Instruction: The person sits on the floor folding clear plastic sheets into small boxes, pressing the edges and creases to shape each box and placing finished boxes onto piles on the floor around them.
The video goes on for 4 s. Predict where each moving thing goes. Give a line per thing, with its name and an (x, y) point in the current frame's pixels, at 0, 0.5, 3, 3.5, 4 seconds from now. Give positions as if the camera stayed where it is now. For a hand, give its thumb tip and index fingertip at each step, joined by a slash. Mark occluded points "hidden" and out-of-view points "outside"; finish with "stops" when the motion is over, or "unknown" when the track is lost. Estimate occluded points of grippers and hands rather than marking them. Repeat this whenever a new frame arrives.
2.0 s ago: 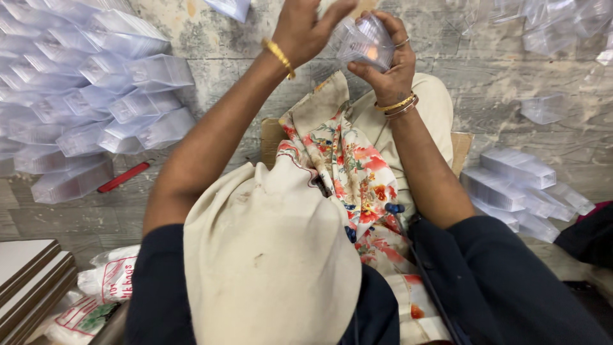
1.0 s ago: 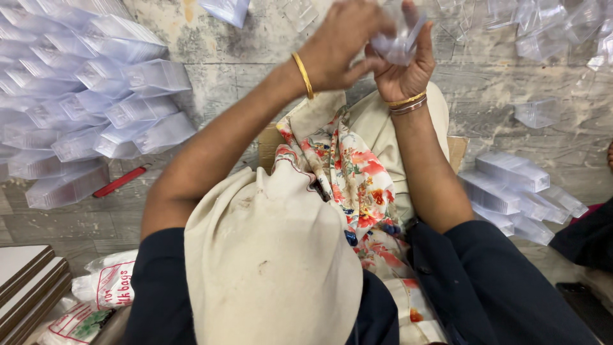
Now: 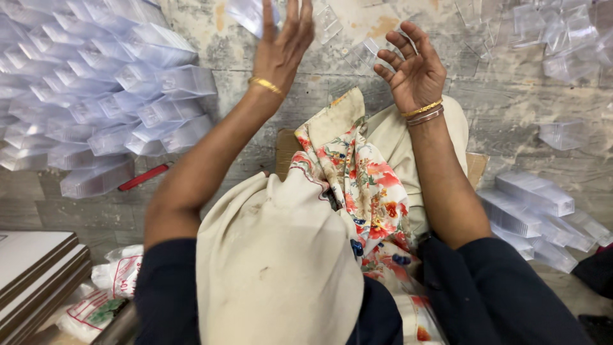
stack of clear plastic boxes: (253, 11) (243, 20) hidden hidden hidden
stack of clear plastic boxes: hidden hidden hidden (392, 25) (389, 61)
left hand: (291, 45)/(310, 16) (269, 27)/outside unknown

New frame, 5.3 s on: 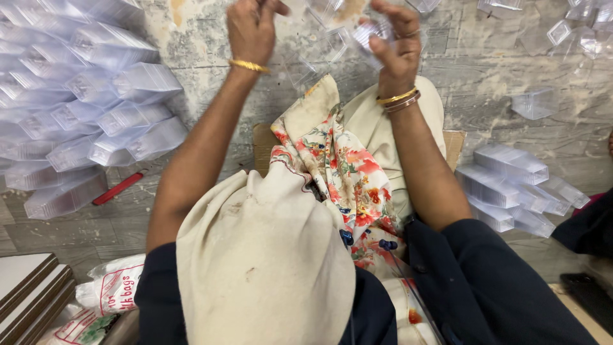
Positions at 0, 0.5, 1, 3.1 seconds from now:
stack of clear plastic boxes: (374, 38) (392, 32) (363, 38) (367, 37)
right hand: (371, 43)/(386, 13) (393, 23)/outside (346, 59)/(367, 7) (372, 35)/(375, 14)

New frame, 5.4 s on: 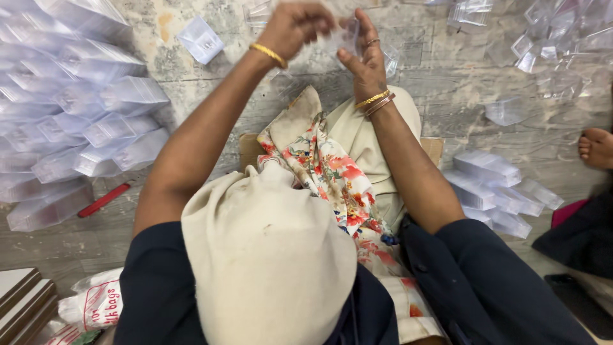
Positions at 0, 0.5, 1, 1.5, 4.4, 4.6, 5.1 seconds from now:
stack of clear plastic boxes: (345, 40) (320, 47) (296, 30) (276, 17) (227, 91) stops
small clear plastic box: hidden hidden hidden hidden (378, 35) (385, 20) (369, 26)
left hand: (339, 19)/(343, 18) (316, 65)/(323, 55) (293, 53)/(305, 44) (282, 33)/(292, 17) (282, 25)/(276, 23) (287, 31)/(284, 28) (287, 31)/(287, 33)
right hand: (337, 52)/(358, 6) (344, 38)/outside (367, 15)/outside (357, 1)/outside (362, 39)/(389, 1) (365, 19)/outside (387, 34)/(372, 7)

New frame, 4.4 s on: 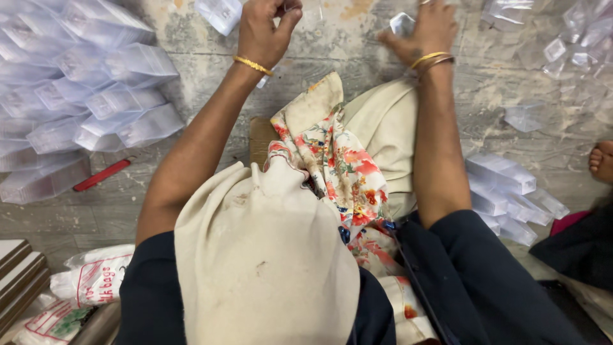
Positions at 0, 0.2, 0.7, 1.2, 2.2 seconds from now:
small clear plastic box: (402, 24) (411, 9) (397, 14) (400, 13) outside
left hand: (306, 3)/outside (310, 10)/(307, 7) (311, 10)/(311, 12) (307, 12)/(301, 8) (132, 164)/(124, 163)
right hand: (385, 27)/outside (391, 5)/outside (415, 24)/outside (425, 12)/outside outside

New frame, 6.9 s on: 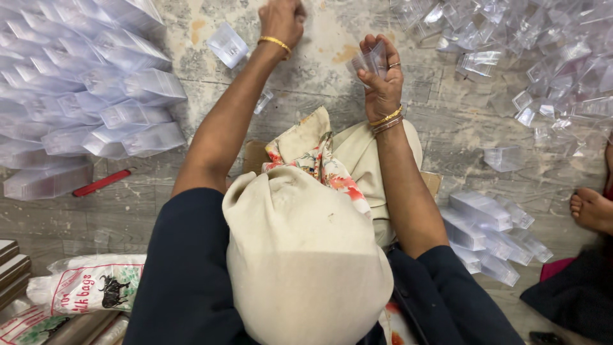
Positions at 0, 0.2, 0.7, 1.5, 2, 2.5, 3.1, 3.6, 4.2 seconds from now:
stack of clear plastic boxes: (262, 101) (262, 101) (262, 101) (262, 101) (253, 90) (251, 75) (283, 69) (270, 57) (234, 44)
small clear plastic box: (372, 60) (368, 57) (325, 52) (312, 75) hidden hidden hidden hidden hidden
small clear plastic box: hidden hidden (377, 61) (379, 69) (374, 69) (373, 69) (347, 80) (342, 83) (367, 62)
left hand: (314, 8)/(320, 3) (351, 52)/(360, 44) (325, 72)/(326, 55) (309, 91)/(322, 83) (261, 105)/(259, 93) (259, 95)/(247, 80) (285, 95)/(280, 75) (268, 76)/(265, 60) (245, 58)/(243, 39)
right hand: (357, 70)/(381, 29) (354, 74)/(374, 31) (363, 84)/(386, 46) (374, 71)/(378, 57) (358, 75)/(378, 55) (353, 79)/(375, 58) (331, 101)/(343, 55) (340, 104)/(347, 65) (362, 76)/(371, 40)

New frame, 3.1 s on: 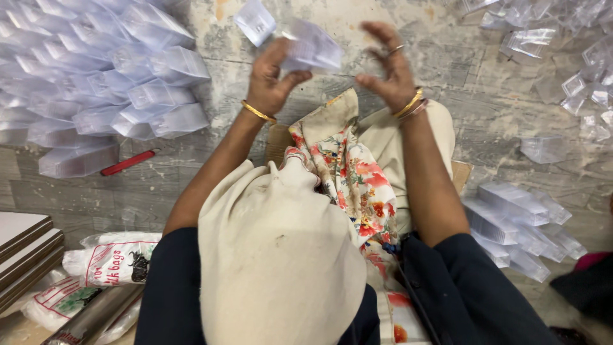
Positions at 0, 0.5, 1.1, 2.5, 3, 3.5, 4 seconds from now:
stack of clear plastic boxes: (312, 46) (297, 32) (259, 18) hidden (254, 26) stops
small clear plastic box: (375, 59) (371, 62) (398, 40) (427, 30) (432, 21) hidden hidden
left hand: (310, 75)/(305, 52) (292, 54)/(289, 37) (268, 34)/(267, 12) unknown
right hand: (357, 82)/(373, 32) (367, 86)/(377, 42) (392, 55)/(404, 15) (443, 13)/outside outside outside (376, 74)/(380, 36)

